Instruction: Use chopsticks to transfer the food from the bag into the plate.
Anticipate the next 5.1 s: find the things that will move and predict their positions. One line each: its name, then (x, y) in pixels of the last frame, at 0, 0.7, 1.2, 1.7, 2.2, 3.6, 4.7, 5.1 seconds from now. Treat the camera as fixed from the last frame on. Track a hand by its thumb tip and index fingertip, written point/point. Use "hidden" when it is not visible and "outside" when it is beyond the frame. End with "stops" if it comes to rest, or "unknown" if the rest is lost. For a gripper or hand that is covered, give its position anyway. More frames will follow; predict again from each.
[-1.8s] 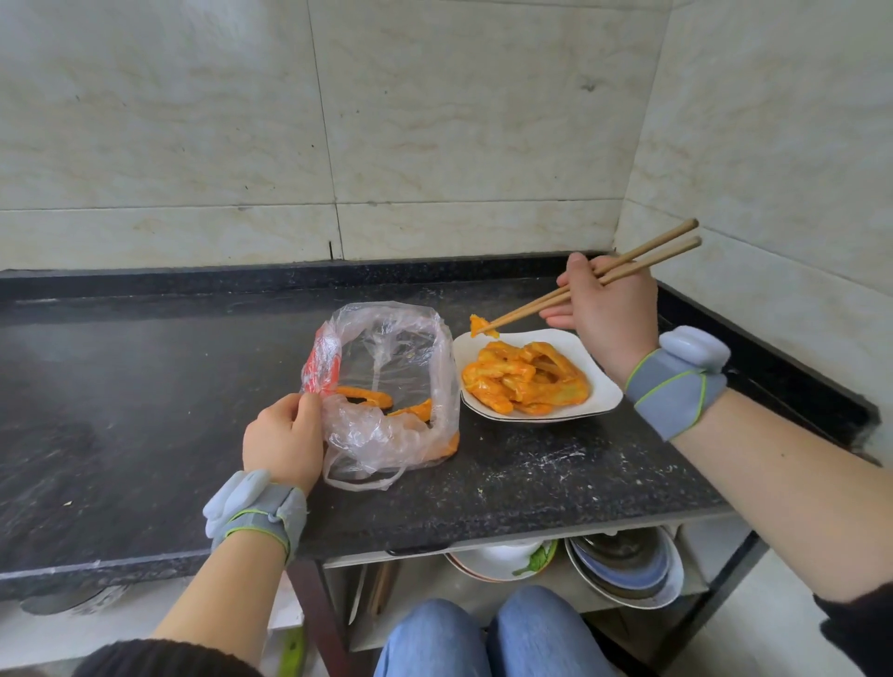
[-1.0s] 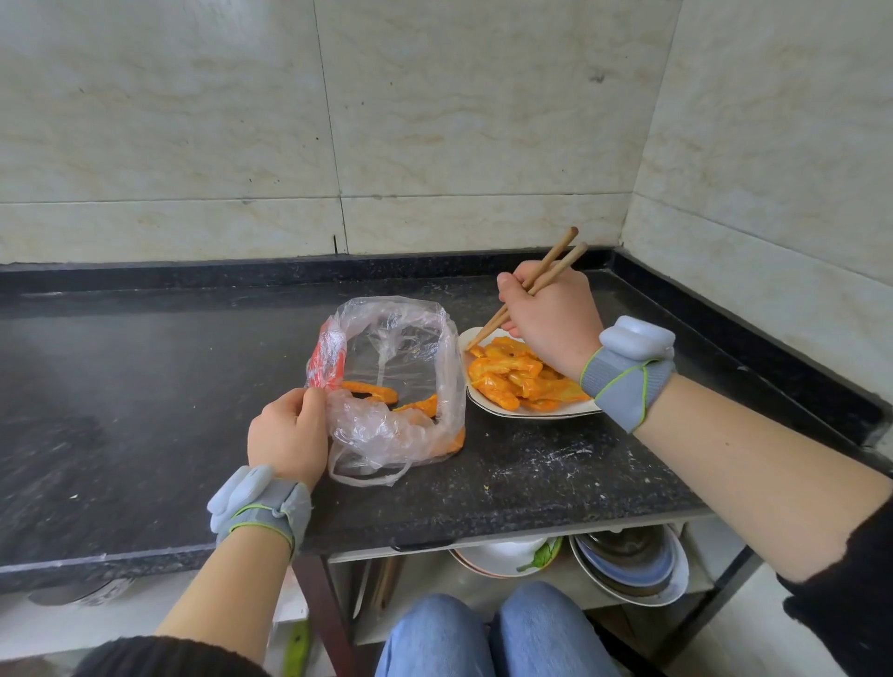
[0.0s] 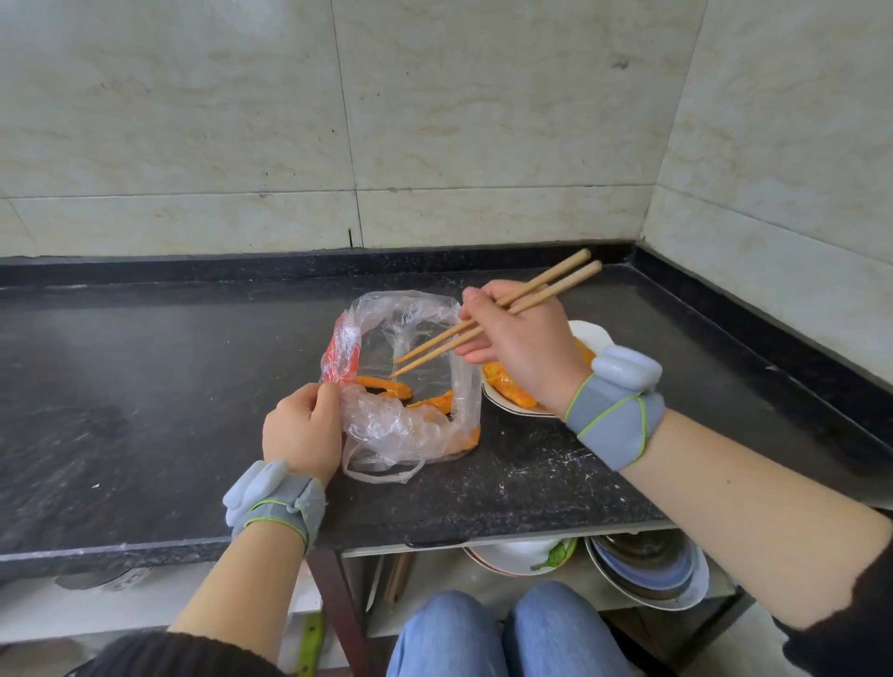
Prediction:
pair of wooden chopsticks: (500, 313) (439, 368) (482, 345) (478, 345) (499, 334) (638, 264) (638, 230) (520, 290)
orange food strip: (382, 385) (384, 385) (390, 372) (391, 357) (395, 354) (557, 324) (575, 330) (575, 330)
right hand: (468, 290)/(458, 318) (422, 338)/(423, 370) (478, 317)/(462, 341) (467, 318)/(456, 338) (503, 301)/(478, 328) (623, 236)/(612, 273) (621, 201)/(612, 244) (492, 262)/(484, 295)

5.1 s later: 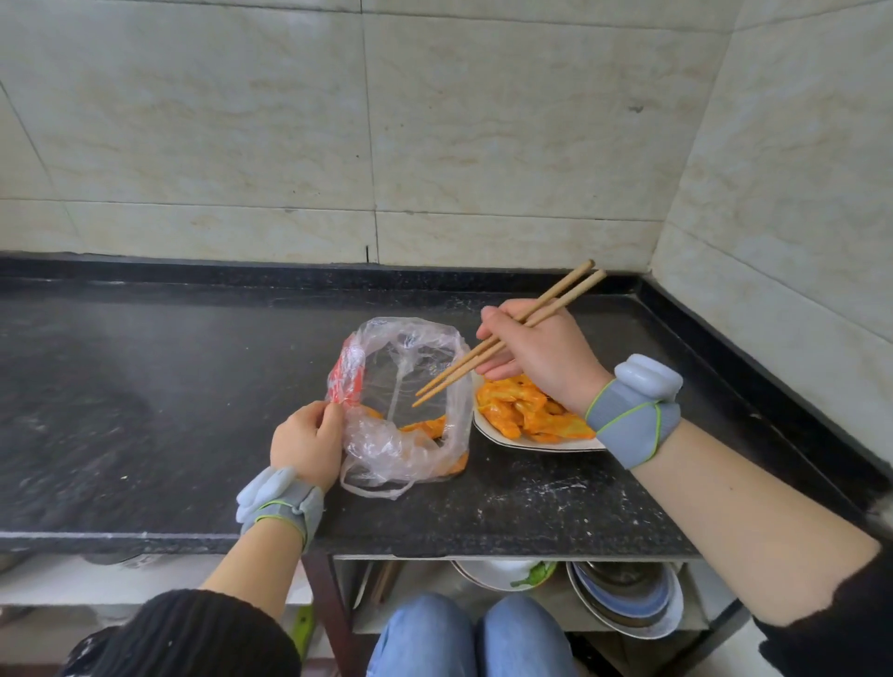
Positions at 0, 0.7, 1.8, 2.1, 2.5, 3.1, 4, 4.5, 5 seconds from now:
pair of wooden chopsticks: (508, 336) (493, 359) (509, 364) (498, 388) (506, 378) (496, 403) (459, 396) (503, 374) (615, 338)
clear plastic bag with red print: (400, 402) (401, 402) (398, 385) (392, 386) (399, 391) stops
orange food strip: (426, 427) (425, 428) (421, 395) (414, 399) (412, 406) (410, 407) (385, 405) (405, 372) (490, 335)
left hand: (332, 405)/(343, 424) (331, 405)/(345, 419) (340, 404)/(351, 410) (357, 386)/(335, 388) (375, 432)/(337, 389) (381, 435)/(346, 390) (378, 432)/(354, 391) stops
right hand: (484, 309)/(476, 338) (456, 353)/(457, 370) (497, 338)/(484, 360) (467, 372)/(455, 391) (478, 359)/(466, 377) (474, 381)/(461, 395) (443, 367)/(428, 382) (514, 350)/(490, 365) (619, 309)/(596, 326)

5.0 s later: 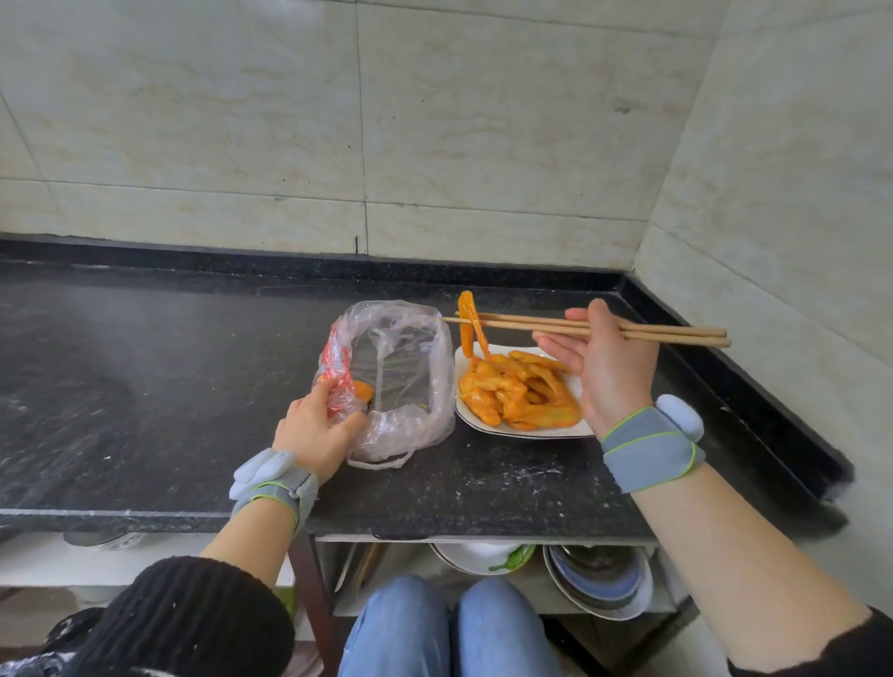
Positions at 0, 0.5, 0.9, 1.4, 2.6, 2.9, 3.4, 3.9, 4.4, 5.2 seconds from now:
pair of wooden chopsticks: (587, 328) (665, 334) (625, 327) (636, 324) (444, 364) (460, 370) (449, 376) (449, 369) (474, 350) (623, 298)
orange food strip: (470, 325) (546, 361) (539, 376) (544, 389) stops
orange food strip: (361, 391) (361, 391) (361, 391) (361, 391) (352, 393) (354, 394) (353, 389) (356, 377) (367, 362) (478, 311)
left hand: (360, 411)/(335, 376) (361, 409)/(334, 378) (361, 410)/(335, 380) (362, 410)/(335, 381) (341, 405)/(330, 383) (341, 407)/(331, 384) (340, 408)/(331, 384) stops
right hand: (592, 301)/(570, 317) (650, 301)/(622, 326) (607, 294)/(596, 330) (620, 294)/(612, 325) (438, 335)/(422, 356) (461, 346)/(444, 364) (449, 358)/(433, 371) (461, 345)/(440, 362) (475, 315)/(451, 341) (629, 262)/(593, 288)

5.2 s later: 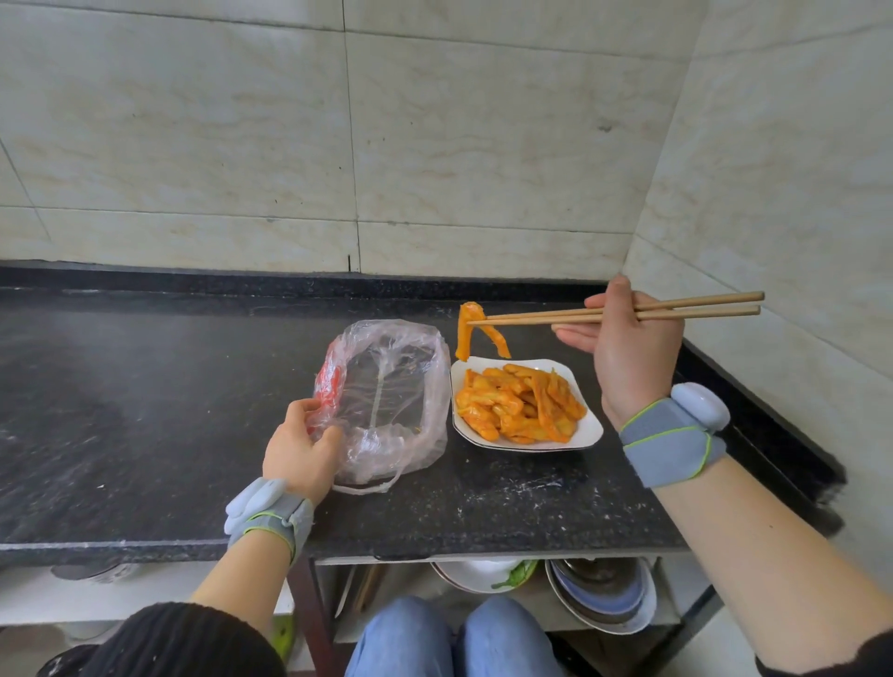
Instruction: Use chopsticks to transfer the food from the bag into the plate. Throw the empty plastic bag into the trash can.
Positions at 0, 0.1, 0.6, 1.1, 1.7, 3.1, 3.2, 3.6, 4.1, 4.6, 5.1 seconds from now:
pair of wooden chopsticks: (617, 313) (619, 321) (610, 347) (585, 305) (536, 318) (419, 409) (400, 420) (399, 432) stops
clear plastic bag with red print: (382, 402) (382, 402) (382, 402) (382, 403) (380, 401) (302, 392) (292, 395) (296, 394) (260, 403) (20, 607) outside
orange food strip: (474, 328) (485, 333) (490, 368) (488, 370) (488, 370) (488, 370) (488, 370) (488, 370) (488, 370) (488, 370) hidden
left hand: (333, 428)/(320, 402) (334, 427)/(321, 403) (335, 426)/(323, 405) (337, 422)/(325, 407) (317, 413)/(324, 417) (216, 413)/(233, 406) (203, 418)/(221, 410) (207, 417)/(227, 411) (141, 438)/(164, 426) outside outside
right hand: (620, 277)/(587, 303) (626, 290)/(595, 312) (615, 330)/(592, 342) (574, 285)/(563, 307) (522, 291)/(514, 320) (403, 391)/(408, 394) (408, 411)/(397, 411) (410, 427)/(397, 423) (374, 339)/(367, 353) (88, 469)/(40, 458) outside

